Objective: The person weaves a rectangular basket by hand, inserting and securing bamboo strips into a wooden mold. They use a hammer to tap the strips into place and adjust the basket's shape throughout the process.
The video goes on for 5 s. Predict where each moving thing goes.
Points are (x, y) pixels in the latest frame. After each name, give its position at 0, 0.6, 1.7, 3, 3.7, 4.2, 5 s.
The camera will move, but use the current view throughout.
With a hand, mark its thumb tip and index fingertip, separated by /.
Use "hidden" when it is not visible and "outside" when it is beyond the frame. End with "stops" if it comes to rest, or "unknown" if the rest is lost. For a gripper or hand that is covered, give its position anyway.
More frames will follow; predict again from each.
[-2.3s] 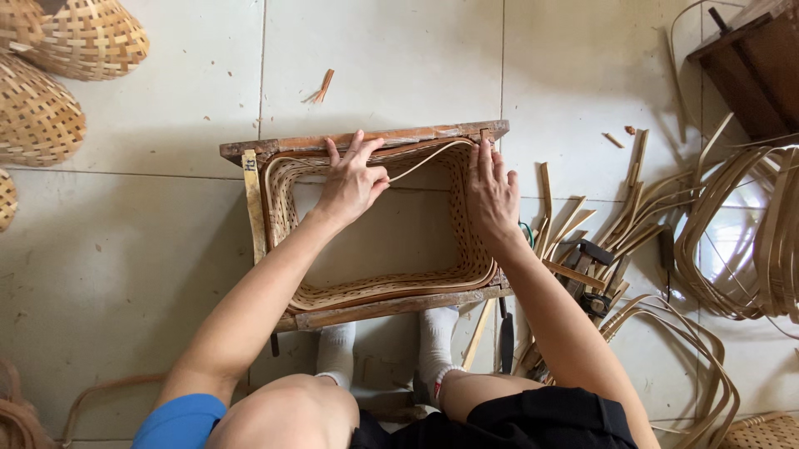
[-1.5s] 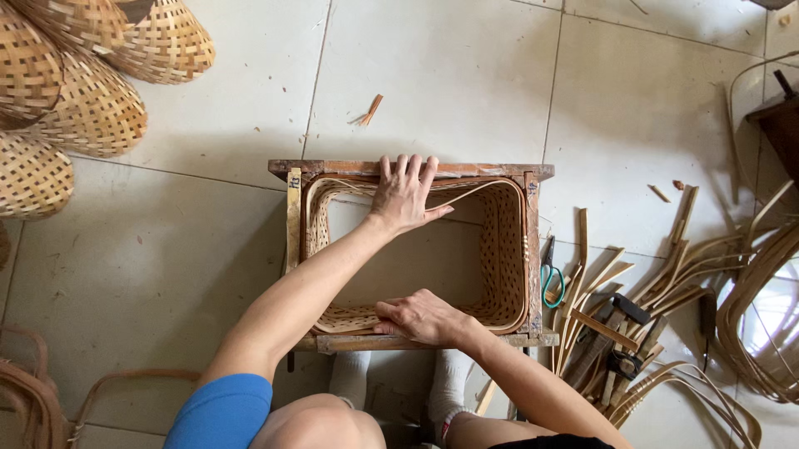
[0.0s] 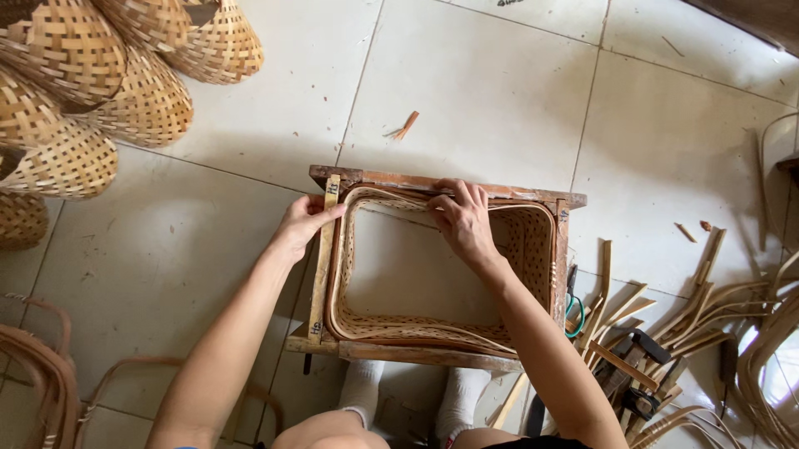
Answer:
knife with wooden handle: (536, 417) (536, 417) (536, 417) (593, 419) (588, 422) (571, 420) (488, 378)
left hand: (344, 210)/(334, 203) (357, 221)/(332, 197) (447, 352)/(449, 323) (453, 346)/(455, 333) (452, 349)/(453, 334) (451, 344)/(456, 336) (346, 365)/(350, 337)
right hand: (429, 211)/(432, 207) (436, 224)/(437, 209) (566, 351)/(568, 344) (520, 373)/(516, 337) (505, 377)/(504, 337) (497, 382)/(498, 340) (407, 365)/(402, 336)

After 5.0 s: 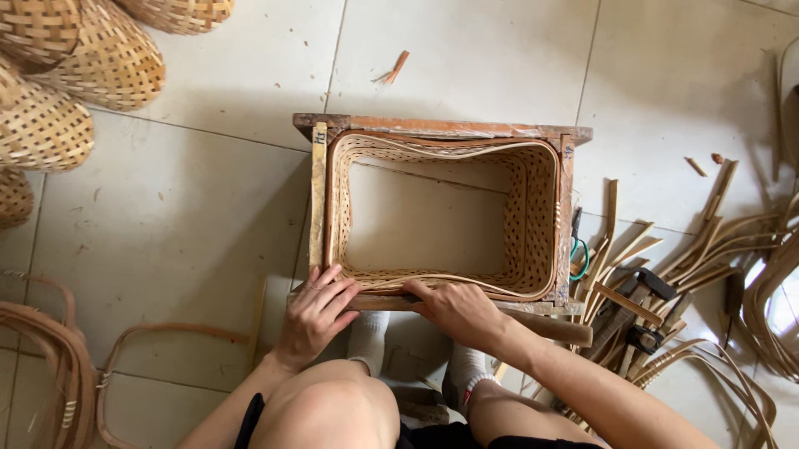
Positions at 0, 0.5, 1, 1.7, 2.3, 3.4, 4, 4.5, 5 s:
wooden mold with woven basket: (439, 215) (442, 218) (450, 190) (444, 185) (441, 186) (443, 193) (440, 176) (429, 178) (407, 214)
knife with wooden handle: (499, 318) (527, 325) (558, 358) (534, 357) stops
bent bamboo strip: hidden hidden hidden hidden hidden hidden (597, 310) (624, 341) (707, 403)
left hand: (355, 313)/(358, 285) (358, 319)/(364, 283) (402, 287)/(423, 244) (555, 236)/(541, 220) (552, 239)/(537, 223) (483, 306)/(509, 284) (469, 294)/(493, 275) (473, 299)/(493, 282) (427, 324)/(446, 323)
right hand: (416, 310)/(410, 282) (442, 317)/(436, 272) (549, 338)/(551, 336) (578, 206)/(556, 189) (556, 210)/(559, 202) (653, 310)/(666, 314) (577, 368)/(587, 368) (637, 399)/(652, 401) (798, 324)/(786, 308)

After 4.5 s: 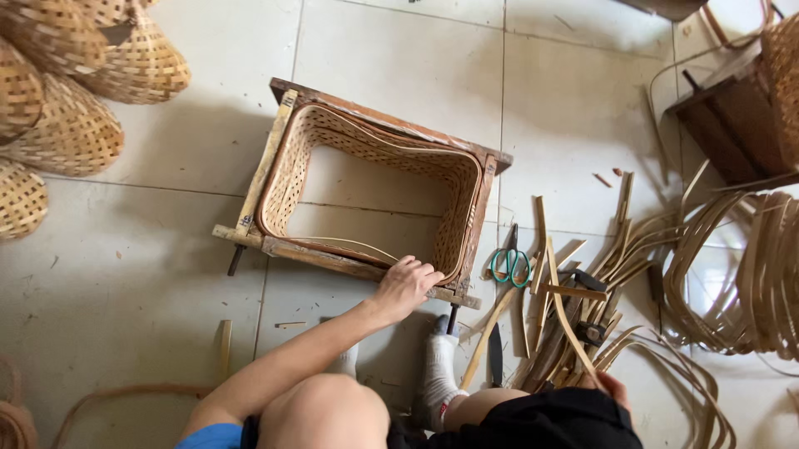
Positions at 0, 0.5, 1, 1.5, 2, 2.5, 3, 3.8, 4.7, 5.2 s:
wooden mold with woven basket: (368, 193) (354, 229) (340, 219) (340, 219) (340, 219) (340, 219) (340, 219) (356, 220) (362, 225) (354, 223)
bent bamboo strip: (566, 322) (608, 319) (421, 207) (370, 173) (370, 194) (369, 194) (370, 199) (391, 179) (390, 177) (384, 177)
left hand: (425, 297)/(439, 277) (387, 330)/(404, 325) (430, 249)/(425, 211) (435, 230)/(433, 217) (419, 232)/(418, 248) (415, 237)/(417, 250) (424, 232)/(423, 240) (386, 159)/(386, 172) (389, 164)/(386, 172) (375, 171)/(375, 174)
right hand: (588, 371)/(602, 371) (644, 236)/(634, 228) (334, 85)/(346, 85) (321, 116)/(333, 117) (325, 157)/(332, 157) (332, 163)/(340, 159) (327, 162)/(334, 158) (429, 188)/(409, 156) (419, 218)/(427, 229) (416, 219)/(422, 235)

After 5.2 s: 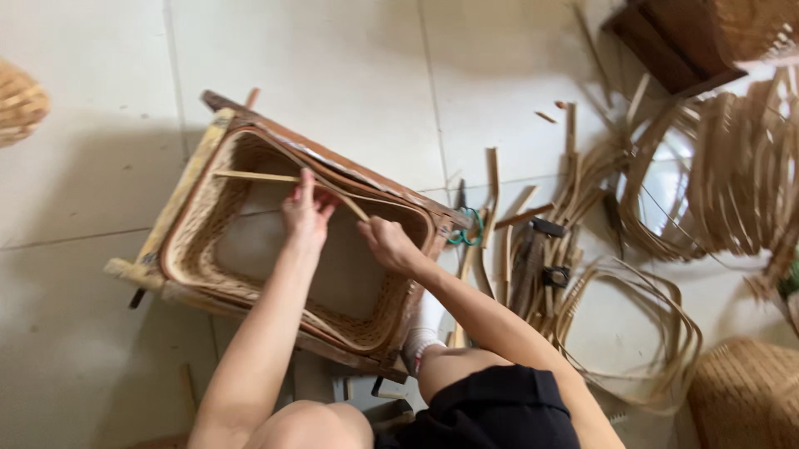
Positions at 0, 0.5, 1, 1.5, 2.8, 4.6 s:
wooden mold with woven basket: (297, 239) (290, 240) (290, 240) (290, 240) (290, 240) (311, 267)
bent bamboo strip: (318, 186) (352, 174) stops
bent bamboo strip: hidden hidden (561, 178) (629, 107) (322, 240) (352, 215)
left hand: (307, 179)/(309, 180) (378, 260)/(368, 260) (401, 306)/(388, 276) (400, 295)/(390, 264) (356, 278)/(356, 273) (351, 309)/(349, 290)
right hand: (362, 225)/(373, 239) (474, 196)/(463, 193) (541, 204)/(556, 205) (677, 113)/(673, 120) (194, 180)/(197, 168) (471, 288)/(476, 285)

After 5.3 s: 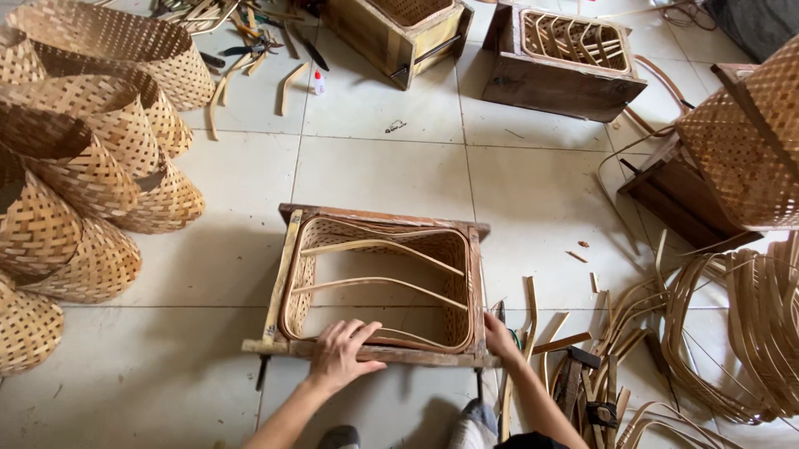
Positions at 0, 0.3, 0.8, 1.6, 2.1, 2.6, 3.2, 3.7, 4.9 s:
wooden mold with woven basket: (381, 287) (387, 299) (401, 276) (401, 276) (401, 276) (401, 276) (384, 263) stops
claw hammer: (572, 389) (572, 389) (572, 389) (572, 389) (554, 361) (573, 357) (512, 348) (521, 326) (511, 285)
left hand: (381, 369)/(376, 326) (398, 375)/(390, 327) (395, 308)/(379, 253) (440, 309)/(434, 251) (433, 315)/(427, 260) (412, 356)/(401, 306) (407, 354)/(397, 316) stops
right hand: (473, 326)/(472, 318) (481, 319)/(478, 315) (502, 387)/(493, 383) (538, 375)/(553, 365) (539, 367)/(560, 356) (557, 363)/(555, 370) (505, 361)/(508, 351) (514, 337)/(510, 323) (506, 295)/(509, 269)

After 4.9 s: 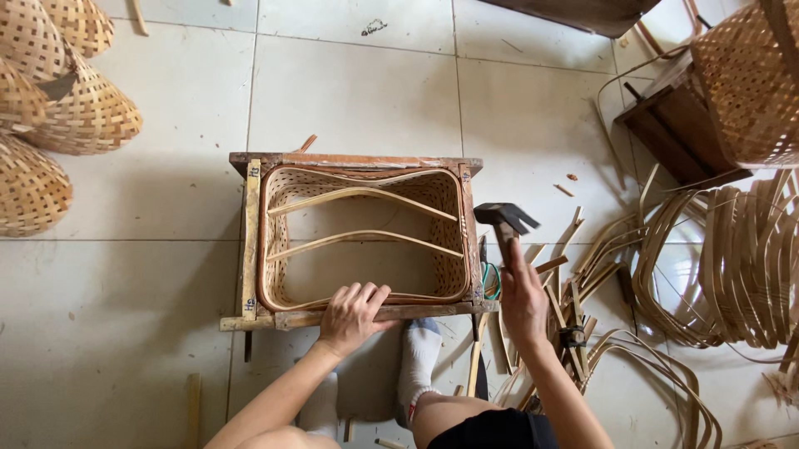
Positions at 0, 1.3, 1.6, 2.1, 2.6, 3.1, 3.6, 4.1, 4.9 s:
claw hammer: (514, 262) (415, 183) (304, 192) (320, 280) (511, 289) (501, 245) (500, 234) (567, 283) (563, 312)
left hand: (393, 325)/(384, 288) (396, 328)/(380, 292) (394, 325)/(379, 290) (396, 320)/(378, 295) (393, 325)/(378, 289) (395, 205)/(375, 161) (398, 190)/(373, 164) (405, 256)/(397, 217) (409, 327)/(401, 293)
right hand: (505, 267)/(512, 239) (418, 199)/(409, 165) (308, 201)/(285, 169) (341, 293)/(308, 267) (508, 300)/(502, 271) (502, 262)/(498, 229) (488, 222)/(459, 203) (558, 292)/(574, 277) (509, 301)/(504, 285)

